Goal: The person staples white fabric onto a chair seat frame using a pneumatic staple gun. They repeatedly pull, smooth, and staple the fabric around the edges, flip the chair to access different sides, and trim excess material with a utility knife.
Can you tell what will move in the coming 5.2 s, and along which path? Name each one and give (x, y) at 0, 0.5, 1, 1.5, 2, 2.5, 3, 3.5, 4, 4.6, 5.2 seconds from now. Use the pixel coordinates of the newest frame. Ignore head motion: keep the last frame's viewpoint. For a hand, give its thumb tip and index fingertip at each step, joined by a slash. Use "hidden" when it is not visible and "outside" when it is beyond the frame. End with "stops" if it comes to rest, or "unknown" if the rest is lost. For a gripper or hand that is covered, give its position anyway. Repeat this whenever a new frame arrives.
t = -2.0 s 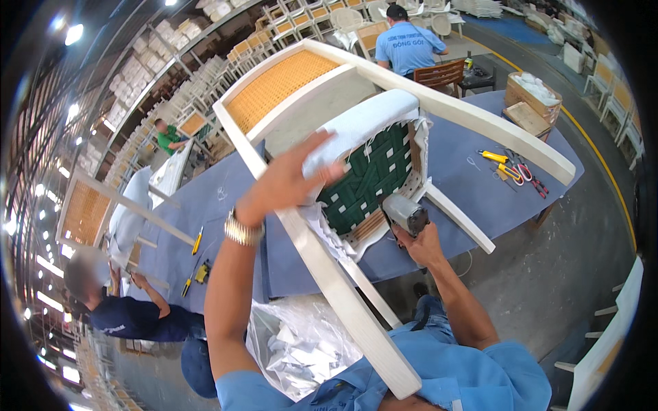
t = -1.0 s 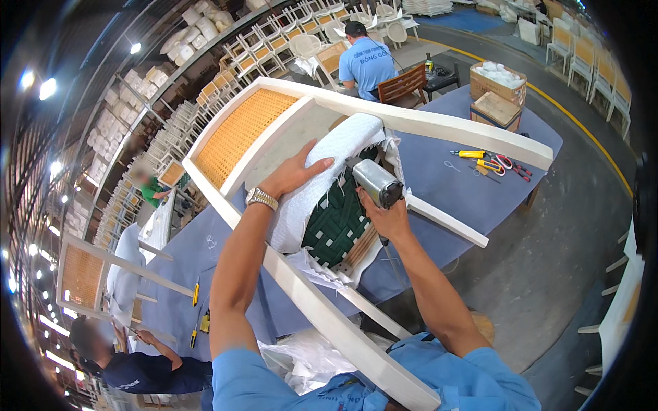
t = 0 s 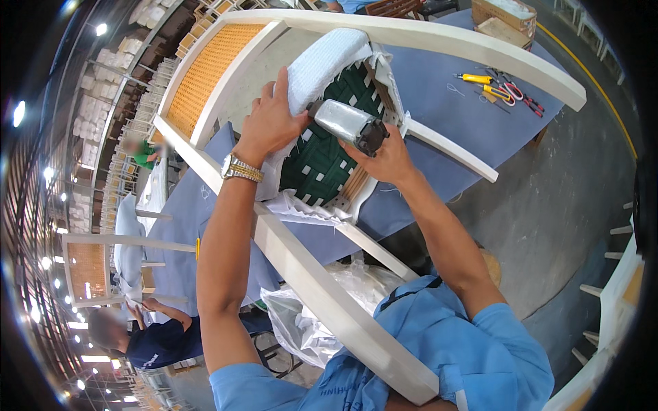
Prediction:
white wooden chair with cane back and padded seat: (306, 108) (303, 104) (294, 113) (301, 108) (300, 106) (303, 109) (301, 111) (287, 107) (300, 108) (301, 107) (297, 113)
silver pneumatic staple gun: (349, 125) (335, 142) (348, 123) (348, 127) (337, 145) (343, 144) (322, 164) (324, 144) (331, 158) (322, 171) (324, 169)
left hand: (305, 114)/(281, 68) (300, 139)/(296, 75) (264, 89)/(266, 91) (300, 117)/(268, 83) (296, 130)/(270, 84) (298, 133)/(272, 85) (286, 144)/(273, 89) (258, 115)/(249, 101) (288, 143)/(257, 99) (284, 150)/(259, 99) (295, 184)/(287, 113)
right hand: (344, 151)/(346, 125) (340, 162)/(339, 134) (335, 148)/(339, 128) (339, 151)/(344, 128) (337, 167)/(338, 139) (338, 169)/(341, 139) (334, 184)/(327, 155) (328, 164)/(333, 132) (327, 178)/(331, 147) (328, 188)/(320, 156) (333, 191)/(321, 159)

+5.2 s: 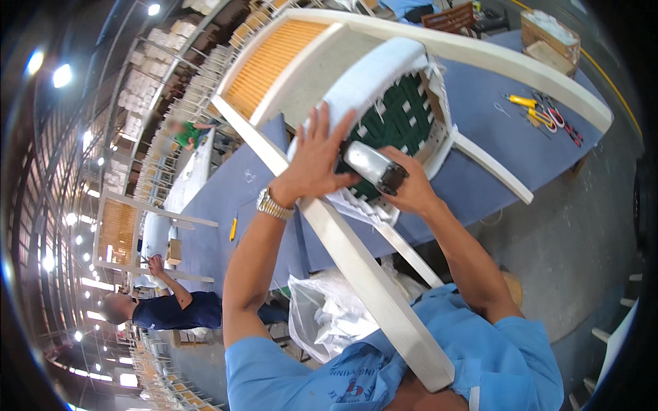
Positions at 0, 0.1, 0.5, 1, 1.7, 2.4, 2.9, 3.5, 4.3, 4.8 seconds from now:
silver pneumatic staple gun: (373, 166) (380, 163) (387, 166) (366, 175) (357, 185) (353, 196) (356, 200) stops
left hand: (344, 177)/(345, 110) (334, 159)/(325, 104) (330, 138)/(308, 106) (329, 156)/(311, 104) (325, 172)/(317, 102) (318, 172)/(298, 120) (317, 178)/(299, 122) (315, 178)/(297, 121) (332, 102)/(322, 115) (335, 107)/(315, 118)
right hand: (379, 188)/(372, 156) (379, 183)/(379, 155) (380, 181)/(384, 155) (366, 192)/(361, 159) (361, 202)/(357, 169) (358, 213)/(352, 177) (360, 217)/(353, 181) (358, 216)/(349, 180) (355, 219)/(348, 183) (354, 222)/(347, 185)

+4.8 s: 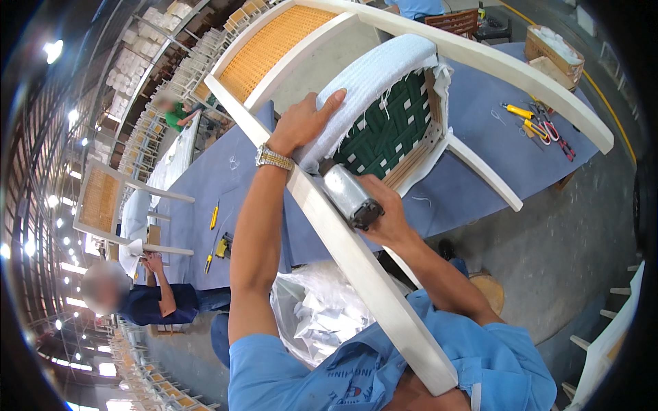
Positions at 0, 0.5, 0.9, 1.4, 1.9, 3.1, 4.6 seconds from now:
white wooden chair with cane back and padded seat: (362, 103) (361, 105) (343, 125) (332, 138) (339, 131) (360, 86) (340, 113)
silver pneumatic staple gun: (351, 195) (344, 196) (428, 199) (443, 192) stops
left hand: (342, 95)/(316, 106) (339, 95)/(311, 91) (407, 280)/(405, 231) (404, 281)/(395, 255) (351, 314)/(386, 248) (335, 343)/(359, 275) (328, 333)/(376, 267)
right hand: (350, 217)/(347, 178) (345, 215)/(342, 180) (432, 211)/(435, 191) (381, 148)/(354, 133) (258, 108)/(260, 106) (322, 61)/(304, 72) (351, 108)/(304, 98)

